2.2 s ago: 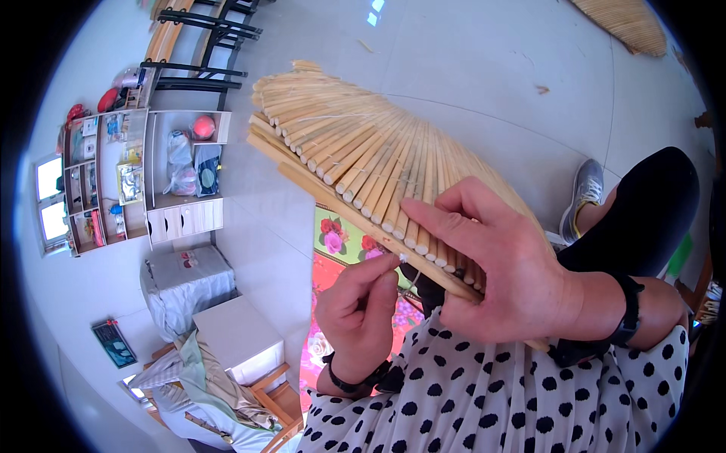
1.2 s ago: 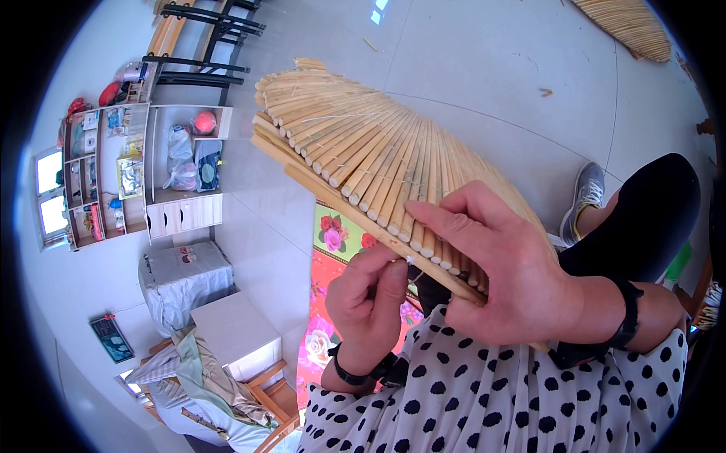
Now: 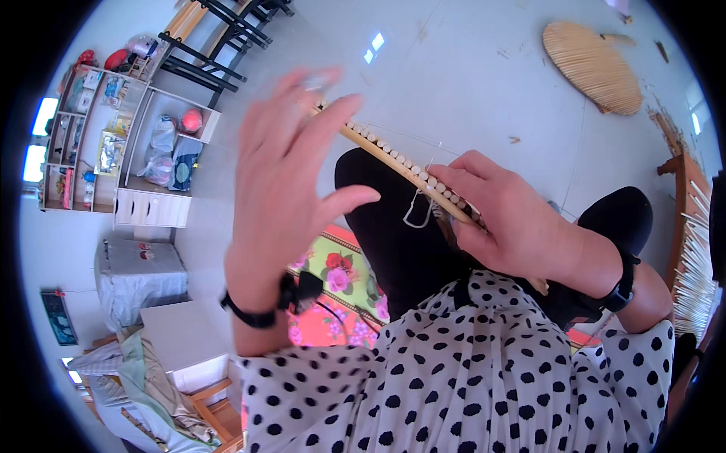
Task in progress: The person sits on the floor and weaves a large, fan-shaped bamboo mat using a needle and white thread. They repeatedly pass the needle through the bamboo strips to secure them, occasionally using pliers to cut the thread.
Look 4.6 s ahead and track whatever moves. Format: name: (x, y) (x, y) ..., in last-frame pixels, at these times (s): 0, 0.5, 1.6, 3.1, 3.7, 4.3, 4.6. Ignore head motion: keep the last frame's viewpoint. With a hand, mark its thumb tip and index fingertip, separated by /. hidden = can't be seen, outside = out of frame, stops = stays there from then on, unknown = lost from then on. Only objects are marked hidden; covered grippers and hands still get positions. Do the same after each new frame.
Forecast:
large woven bamboo mat: (408, 172) (463, 150) (557, 130) (488, 125) (517, 132) (541, 143) (541, 128)
left hand: (354, 181)/(349, 105) (432, 102)/(422, 87) (555, 223)/(573, 168) (530, 191)/(518, 214) (486, 193)/(489, 212) (369, 271)/(366, 272) (377, 302)/(371, 302)
right hand: (468, 220)/(435, 173) (549, 105)/(537, 64) (575, 166)/(573, 160) (540, 198)/(548, 189) (569, 183)/(577, 177) (597, 159)/(606, 152) (606, 144)/(618, 140)

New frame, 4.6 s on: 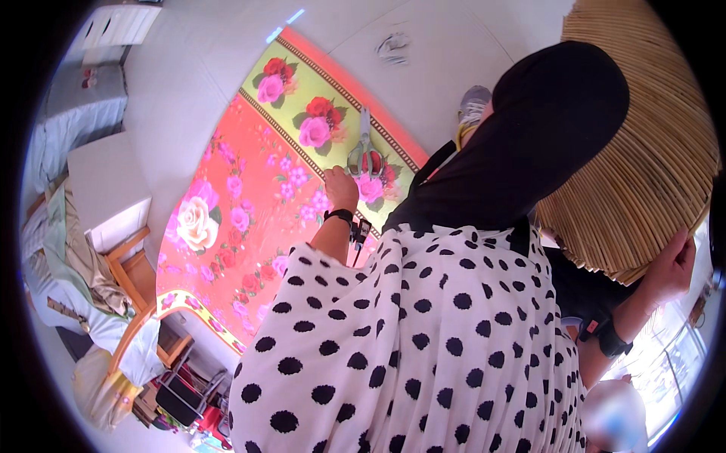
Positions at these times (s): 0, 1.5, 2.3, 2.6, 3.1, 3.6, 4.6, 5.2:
large woven bamboo mat: (647, 153) (664, 154) (670, 163) (671, 163) (664, 141) (649, 166) (665, 160) (663, 165)
sewing needle: hidden hidden hidden hidden (667, 158) hidden hidden (649, 229)
white thread: hidden hidden hidden hidden (675, 174) (674, 185) (670, 207) (650, 230)
brown pliers: hidden (629, 190) (651, 222) (650, 223) (620, 164) (368, 80) hidden hidden
left hand: (347, 175)/(340, 172) (609, 222)/(603, 218) (626, 246)/(624, 237) (626, 248)/(627, 241) (599, 206)/(595, 201) (366, 108)/(378, 100) (642, 221)/(662, 198) (639, 228)/(639, 231)
right hand: (682, 228)/(684, 230) (675, 216)/(671, 228) (678, 225)/(671, 235) (678, 221)/(671, 234) (683, 195)/(679, 212) (689, 213)/(683, 224) (655, 234)/(658, 242) (652, 234)/(660, 245)

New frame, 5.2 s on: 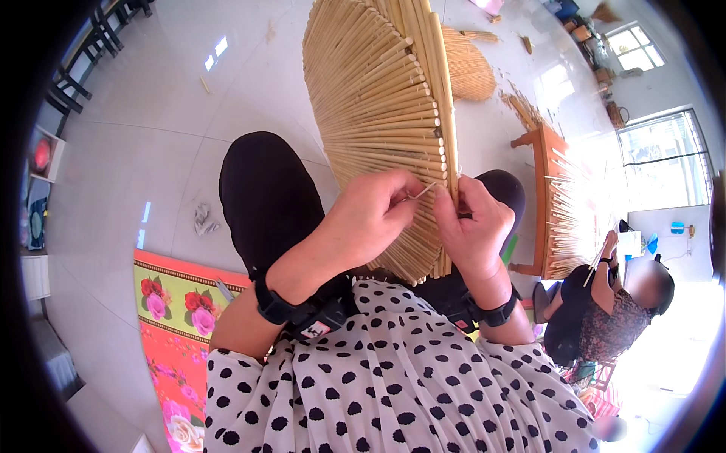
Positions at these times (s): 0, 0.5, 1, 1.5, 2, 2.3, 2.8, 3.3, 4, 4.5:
large woven bamboo mat: (386, 130) (379, 113) (397, 108) (414, 123) (407, 124) (409, 130) (417, 127) (417, 126) (418, 127) (407, 118)
sewing needle: (417, 195) (334, 203) (328, 204) (322, 206) (229, 198) (209, 174) (398, 174) (430, 181) (434, 180) (423, 182)
white thread: (427, 189) (391, 184) (418, 166) (397, 177) (342, 176) (353, 173) (422, 172) (438, 176) (441, 175) (415, 191)
left hand: (412, 204)/(417, 203) (355, 204)/(362, 209) (390, 186)/(396, 195) (319, 212)/(328, 215) (226, 202)/(222, 195) (208, 181)/(225, 161) (381, 180)/(385, 174) (401, 190)/(411, 181) (403, 192)/(415, 182) (390, 189)/(403, 181)
right hand: (434, 187)/(453, 183) (424, 187)/(439, 179) (437, 183)/(449, 173) (460, 170)/(473, 167) (449, 174)/(463, 171) (447, 183)/(465, 171) (445, 191)/(463, 182) (446, 191)/(464, 187) (446, 193)/(464, 185) (432, 193)/(450, 186)

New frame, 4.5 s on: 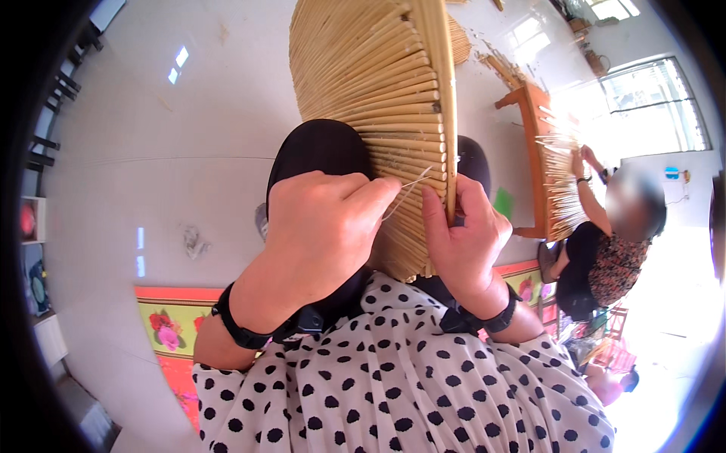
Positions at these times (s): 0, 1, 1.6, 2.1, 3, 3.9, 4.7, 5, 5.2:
large woven bamboo mat: (383, 108) (289, 143) (290, 143) (292, 142) (300, 139) (296, 142) (292, 147) stops
sewing needle: (413, 182) (269, 264) (270, 265) (274, 262) (279, 254) (270, 261) hidden hidden hidden
white thread: (406, 195) hidden hidden (286, 265) (291, 259) hidden hidden hidden hidden
left hand: (377, 196)/(390, 186) (263, 265)/(266, 252) (257, 276)/(266, 257) (258, 277)/(267, 255) (266, 261)/(272, 246) (266, 264)/(264, 252) (257, 276)/(253, 269) stops
right hand: (424, 189)/(444, 179) (353, 271)/(345, 229) (347, 279)/(338, 225) (345, 271)/(339, 225) (349, 258)/(347, 231) (348, 267)/(338, 230) (342, 284)/(336, 249) (348, 281)/(339, 248) (346, 280)/(336, 241)

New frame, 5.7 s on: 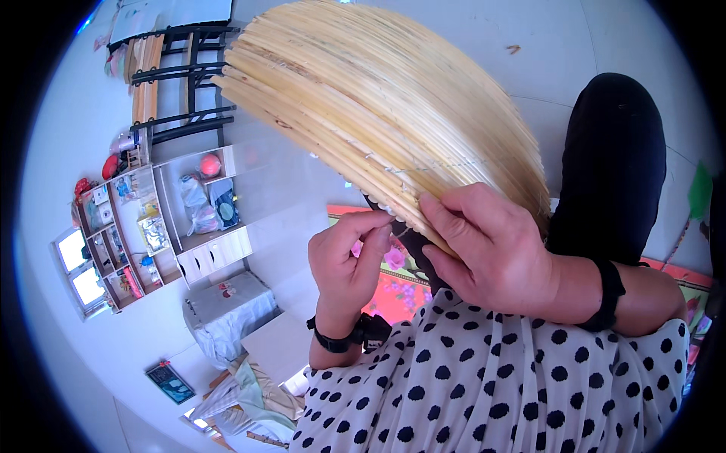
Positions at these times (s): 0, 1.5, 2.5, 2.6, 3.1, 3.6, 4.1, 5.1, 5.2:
large woven bamboo mat: (397, 119) (383, 149) (370, 165) (375, 159) (386, 119) (442, 79) (474, 49) (579, 48) (583, 55)
sewing needle: (394, 221) (432, 118) hidden hidden hidden hidden hidden hidden hidden
white thread: (400, 232) hidden hidden hidden (668, 181) stops
left hand: (383, 225)/(383, 218) (409, 173)/(389, 178) (382, 197)/(367, 201) (386, 195)/(369, 199) (328, 141)/(270, 94) (398, 33)/(381, 25) (407, 17)/(394, 31) (397, 241)/(394, 240) (430, 244)/(426, 245)
right hand: (443, 238)/(430, 201) (471, 185)/(442, 147) (419, 210)/(400, 188) (422, 204)/(405, 182) (475, 94)/(447, 78) outside outside unknown

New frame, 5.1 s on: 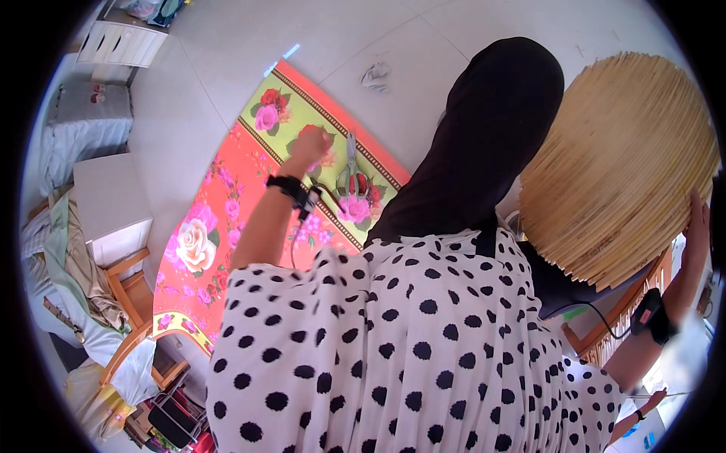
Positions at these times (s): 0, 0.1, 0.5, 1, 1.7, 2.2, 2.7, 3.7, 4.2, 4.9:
large woven bamboo mat: (622, 170) (625, 175) (640, 187) (648, 199) (629, 196) (634, 196) (635, 191) (639, 182) (646, 190) (651, 191)
brown pliers: hidden hidden hidden hidden hidden hidden hidden (340, 133) (610, 153) (633, 230)
metal scissors: (353, 170) (353, 170) (356, 160) (390, 79) (330, 147) (320, 165) (328, 149) (399, 132) stops
left hand: (337, 137)/(330, 134) (353, 166)/(346, 165) (364, 175)/(345, 170) (354, 91)/(373, 81) (332, 166)/(327, 162) (332, 191)/(322, 185) (353, 173)/(342, 173) (331, 134)/(336, 130) (601, 151)/(607, 149) (617, 250)/(614, 238)
right hand: (697, 192)/(689, 199) (695, 206)/(685, 215) (692, 203)/(681, 224) (685, 219)/(671, 240) (695, 232)/(687, 238) (705, 227)/(698, 236) (704, 220)/(695, 237) (684, 210)/(676, 231) (677, 223)/(665, 232) (674, 228)/(662, 232)

